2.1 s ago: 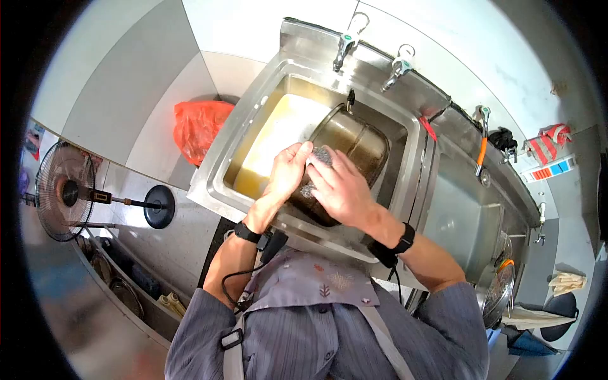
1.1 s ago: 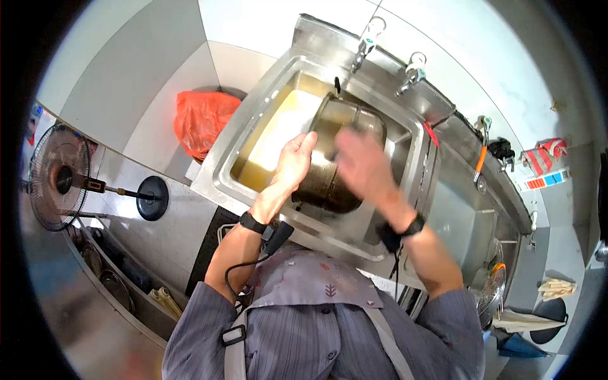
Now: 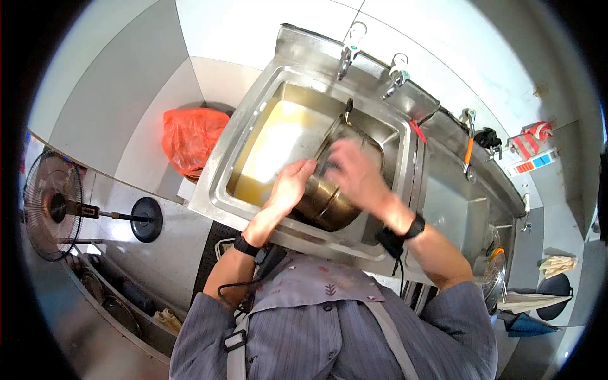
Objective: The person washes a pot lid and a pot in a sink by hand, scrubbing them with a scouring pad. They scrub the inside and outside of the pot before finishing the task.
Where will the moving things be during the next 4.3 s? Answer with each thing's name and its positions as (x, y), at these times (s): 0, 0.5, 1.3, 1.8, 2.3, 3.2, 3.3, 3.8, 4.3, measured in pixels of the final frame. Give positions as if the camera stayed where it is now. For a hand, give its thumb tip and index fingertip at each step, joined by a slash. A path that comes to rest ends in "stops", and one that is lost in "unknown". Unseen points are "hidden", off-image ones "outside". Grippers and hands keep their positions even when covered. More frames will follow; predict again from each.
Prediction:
stainless steel pot: (340, 175) (339, 174) (338, 176) (337, 177) (330, 179) (339, 177) (340, 174) (335, 160) (327, 158)
steel wool scouring pad: (332, 161) (318, 174) (312, 173) (316, 171) (334, 128) (348, 163) (360, 137) (352, 147) (371, 151)
left hand: (310, 160)/(315, 169) (292, 150)/(307, 166) (282, 154)/(297, 158) (287, 159)/(295, 157) (285, 156)/(292, 160) (311, 157)/(312, 172) (316, 150)/(315, 167) (311, 134)/(314, 149) (301, 138)/(299, 147)
right hand: (332, 174)/(336, 159) (320, 184)/(323, 172) (307, 185)/(312, 171) (314, 168)/(322, 159) (329, 135)/(334, 130) (344, 167)/(353, 150) (351, 151)/(359, 137) (338, 167)/(340, 153) (359, 165)/(365, 148)

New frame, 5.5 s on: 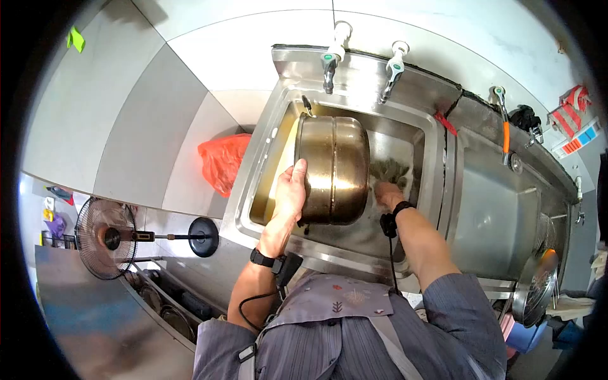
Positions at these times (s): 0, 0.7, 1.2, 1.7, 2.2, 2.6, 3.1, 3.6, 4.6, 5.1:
stainless steel pot: (333, 170) (331, 169) (329, 174) (326, 177) (329, 178) (327, 179) stops
steel wool scouring pad: (385, 184) (323, 177) (308, 168) (319, 136) (322, 133) (322, 146) (324, 146) (331, 133) (314, 132) (309, 140)
left hand: (301, 157)/(308, 166) (300, 159)/(312, 161) (295, 168)/(309, 172) (291, 166)/(308, 174) (294, 168)/(309, 172) (295, 171)/(309, 180) (293, 173)/(306, 181) (292, 170)/(304, 177) (270, 161)/(284, 166) (272, 165)/(283, 171)
right hand: (381, 189)/(384, 182) (314, 194)/(315, 168) (309, 169)/(305, 152) (313, 149)/(314, 137) (320, 139)/(323, 128) (319, 151)/(320, 143) (321, 152)/(322, 143) (326, 136)/(329, 128) (310, 138)/(310, 132) (304, 148)/(300, 141)

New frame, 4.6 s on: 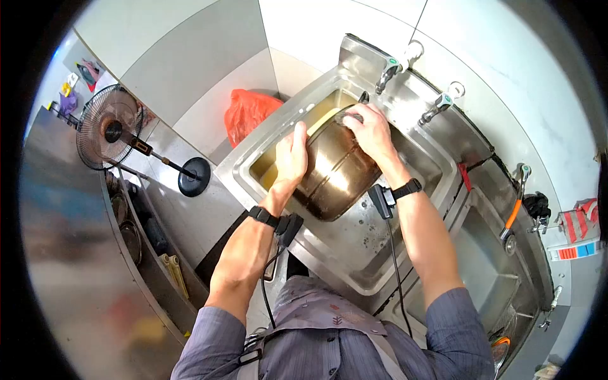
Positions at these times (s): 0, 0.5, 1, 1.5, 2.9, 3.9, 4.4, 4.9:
steel wool scouring pad: (350, 119) (342, 122) (329, 133) (315, 144) hidden hidden hidden hidden
left hand: (299, 122)/(307, 135) (297, 127)/(304, 139) (293, 131)/(299, 145) (295, 135)/(298, 146) (330, 120)/(322, 129) (332, 120)/(317, 133) stops
right hand: (344, 121)/(346, 117) (333, 127)/(334, 120) (321, 143)/(322, 135) (315, 138)/(316, 129) (337, 156)/(339, 151) (349, 152)/(349, 146) (350, 156)/(346, 155) (339, 161)/(335, 159)

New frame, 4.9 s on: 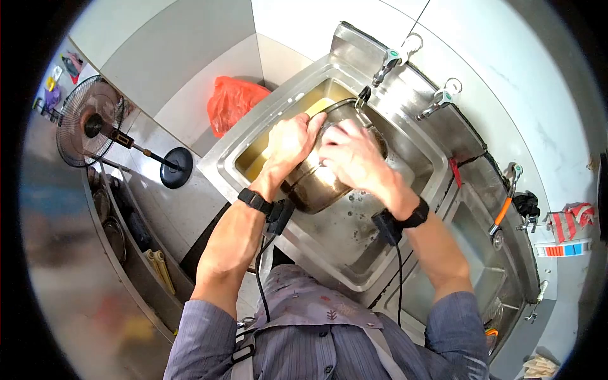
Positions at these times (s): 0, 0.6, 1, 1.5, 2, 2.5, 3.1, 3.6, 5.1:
steel wool scouring pad: hidden (363, 132) (360, 133) (355, 136) hidden hidden (359, 133) hidden (346, 154)
right hand: (333, 156)/(328, 155) (359, 131)/(358, 133) (354, 136)/(356, 136) (349, 139)/(349, 137) (335, 149)/(337, 147) (322, 163)/(322, 159) (349, 138)/(349, 136) (335, 152)/(335, 149) (339, 160)/(340, 152)

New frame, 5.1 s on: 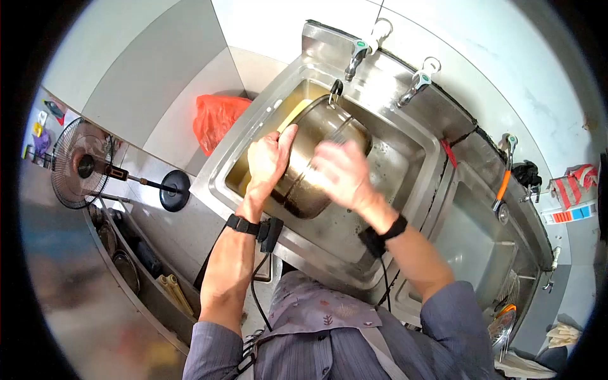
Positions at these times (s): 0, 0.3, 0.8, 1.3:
steel wool scouring pad: (328, 157) (357, 149) (328, 174) (375, 142)
right hand: (321, 164)/(321, 156) (333, 165)/(334, 155) (318, 185)/(317, 177) (373, 134)/(372, 138)

